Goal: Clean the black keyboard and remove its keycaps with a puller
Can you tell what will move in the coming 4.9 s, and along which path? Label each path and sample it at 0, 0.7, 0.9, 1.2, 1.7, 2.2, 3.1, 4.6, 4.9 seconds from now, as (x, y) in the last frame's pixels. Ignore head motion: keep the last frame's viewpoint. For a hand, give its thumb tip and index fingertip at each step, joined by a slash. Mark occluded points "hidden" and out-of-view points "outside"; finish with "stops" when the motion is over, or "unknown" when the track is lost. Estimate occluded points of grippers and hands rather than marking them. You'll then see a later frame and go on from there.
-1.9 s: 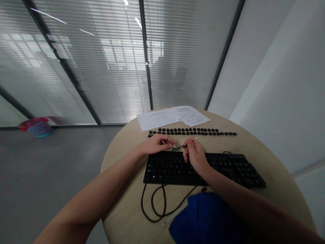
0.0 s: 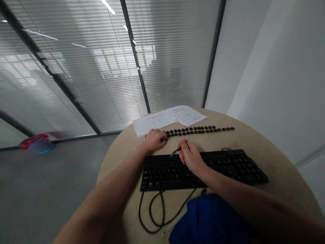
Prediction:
wire keycap puller: (179, 149) (182, 150) (182, 151) (181, 154) (184, 149) (188, 144) (186, 143) (184, 155) (181, 156)
black keycap: hidden hidden hidden hidden hidden (177, 151) (165, 134) (171, 139) (171, 139)
left hand: (164, 141)/(165, 140) (178, 152)/(176, 155) (178, 152)/(176, 157) (179, 153)/(176, 158) (179, 152)/(176, 157) (177, 147)/(177, 150) (168, 137)/(169, 136) (179, 152)/(176, 154) (179, 152)/(175, 155)
right hand: (181, 140)/(180, 148) (177, 149)/(179, 156) (176, 149)/(179, 157) (175, 156)/(178, 162) (175, 156)/(178, 163) (190, 136)/(189, 144) (189, 134)/(188, 142) (179, 148)/(183, 156) (177, 156)/(182, 163)

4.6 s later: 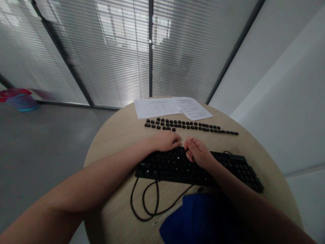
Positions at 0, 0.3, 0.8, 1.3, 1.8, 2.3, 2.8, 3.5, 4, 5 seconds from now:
wire keycap puller: (187, 149) (185, 149) (190, 147) (196, 137) (196, 138) (197, 137) (198, 137) (196, 149) (194, 152) (200, 145)
black keycap: hidden hidden (179, 154) (185, 142) (176, 131) stops
left hand: (180, 144)/(176, 145) (180, 144)/(175, 146) (180, 144)/(175, 146) (182, 142)/(184, 141) (174, 134)/(175, 132) (176, 130)/(178, 130) (175, 128)/(176, 126) (179, 147)/(176, 148) stops
right hand: (185, 141)/(186, 150) (181, 149)/(184, 157) (192, 138)/(189, 147) (204, 129)/(197, 137) (204, 128)/(196, 137) (204, 127)/(197, 136) (205, 127)/(197, 136) (197, 138)/(195, 148) (191, 147)/(191, 156) (204, 141)/(199, 148)

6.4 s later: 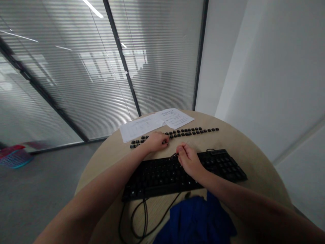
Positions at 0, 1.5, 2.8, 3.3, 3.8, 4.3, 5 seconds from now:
wire keycap puller: (178, 153) (177, 160) (179, 155) (180, 153) (184, 148) (193, 138) (186, 147)
black keycap: hidden hidden (169, 163) (170, 160) (163, 148) (170, 141) (169, 141)
left hand: (166, 143)/(167, 144) (170, 163)/(169, 164) (168, 158)/(170, 160) (170, 163)/(172, 162) (162, 150)/(163, 149) (170, 142)/(172, 142) (167, 148)/(166, 149)
right hand: (178, 147)/(176, 154) (172, 157)/(176, 165) (181, 146)/(182, 154) (182, 144)/(182, 152) (188, 138)/(185, 147) (198, 130)/(194, 137) (187, 135)/(187, 145)

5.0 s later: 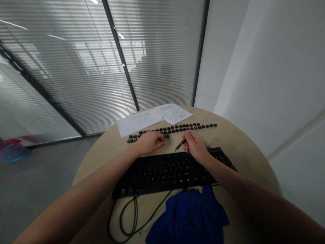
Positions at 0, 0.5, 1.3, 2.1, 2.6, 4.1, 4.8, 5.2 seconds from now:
wire keycap puller: (183, 142) (177, 152) (177, 156) (178, 147) (178, 149) (191, 136) (182, 150) (183, 158)
black keycap: hidden hidden hidden (173, 155) (168, 155) (170, 135) stops
left hand: (164, 143)/(163, 144) (164, 156)/(162, 158) (164, 156)/(163, 159) (167, 157)/(170, 157) (162, 158)/(163, 157) (166, 138)/(167, 138) (158, 159)/(159, 159) (158, 160)/(160, 160)
right hand: (184, 131)/(184, 140) (171, 149)/(175, 156) (172, 156)/(176, 165) (180, 137)/(181, 146) (179, 140)/(180, 148) (191, 125)/(192, 135) (175, 150)/(181, 158) (172, 159)/(182, 167)

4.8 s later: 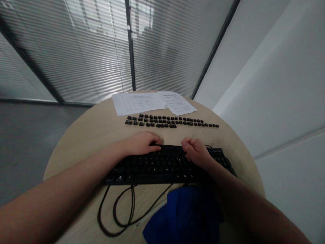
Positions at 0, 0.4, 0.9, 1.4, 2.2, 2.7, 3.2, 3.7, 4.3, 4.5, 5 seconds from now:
wire keycap puller: (188, 144) (190, 153) (196, 141) (188, 143) (186, 143) (191, 136) (195, 135) (199, 124) (195, 142) (192, 146) (194, 148)
black keycap: hidden hidden (183, 145) (174, 149) (173, 143) (177, 135) (178, 126) stops
left hand: (160, 149)/(160, 149) (160, 149)/(160, 149) (159, 149)/(160, 149) (172, 152)/(175, 152) (169, 146)/(170, 143) (165, 146)/(166, 140) (153, 144)/(157, 141) (152, 145)/(155, 143) (156, 146)/(153, 148) stops
right hand: (182, 143)/(186, 152) (178, 151)/(187, 162) (199, 132)/(198, 143) (192, 132)/(190, 143) (182, 141)/(176, 144) (178, 137)/(177, 134) (180, 129)/(179, 127) (190, 118)/(187, 121) (194, 140)/(191, 141) (190, 142)/(191, 147) (187, 151)/(188, 153)

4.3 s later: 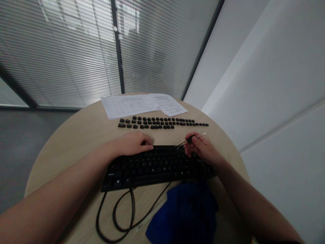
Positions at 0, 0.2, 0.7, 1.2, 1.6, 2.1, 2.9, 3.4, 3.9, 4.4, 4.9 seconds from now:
wire keycap puller: (189, 140) (187, 144) (188, 146) (191, 146) (190, 143) (187, 147) (184, 151) (188, 138) (192, 127) (195, 119) (195, 143)
black keycap: hidden hidden hidden hidden (178, 148) (175, 158) (173, 155) (179, 126) stops
left hand: (152, 147)/(149, 150) (152, 149)/(148, 150) (151, 149)/(150, 150) (151, 149)/(150, 149) (163, 150)/(167, 145) (170, 158)/(174, 157) (169, 158)/(174, 155) (155, 143)/(156, 145) (154, 144)/(155, 147) (153, 144)/(154, 146) (154, 150)/(155, 147)
right hand: (189, 138)/(186, 139) (185, 140)/(185, 145) (183, 149)/(184, 152) (184, 149)/(185, 152) (192, 139)/(190, 143) (189, 138)/(186, 145) (174, 158)/(172, 156) (180, 127)/(180, 126) (178, 128)/(179, 127) (187, 120)/(186, 121) (189, 147)/(189, 146)

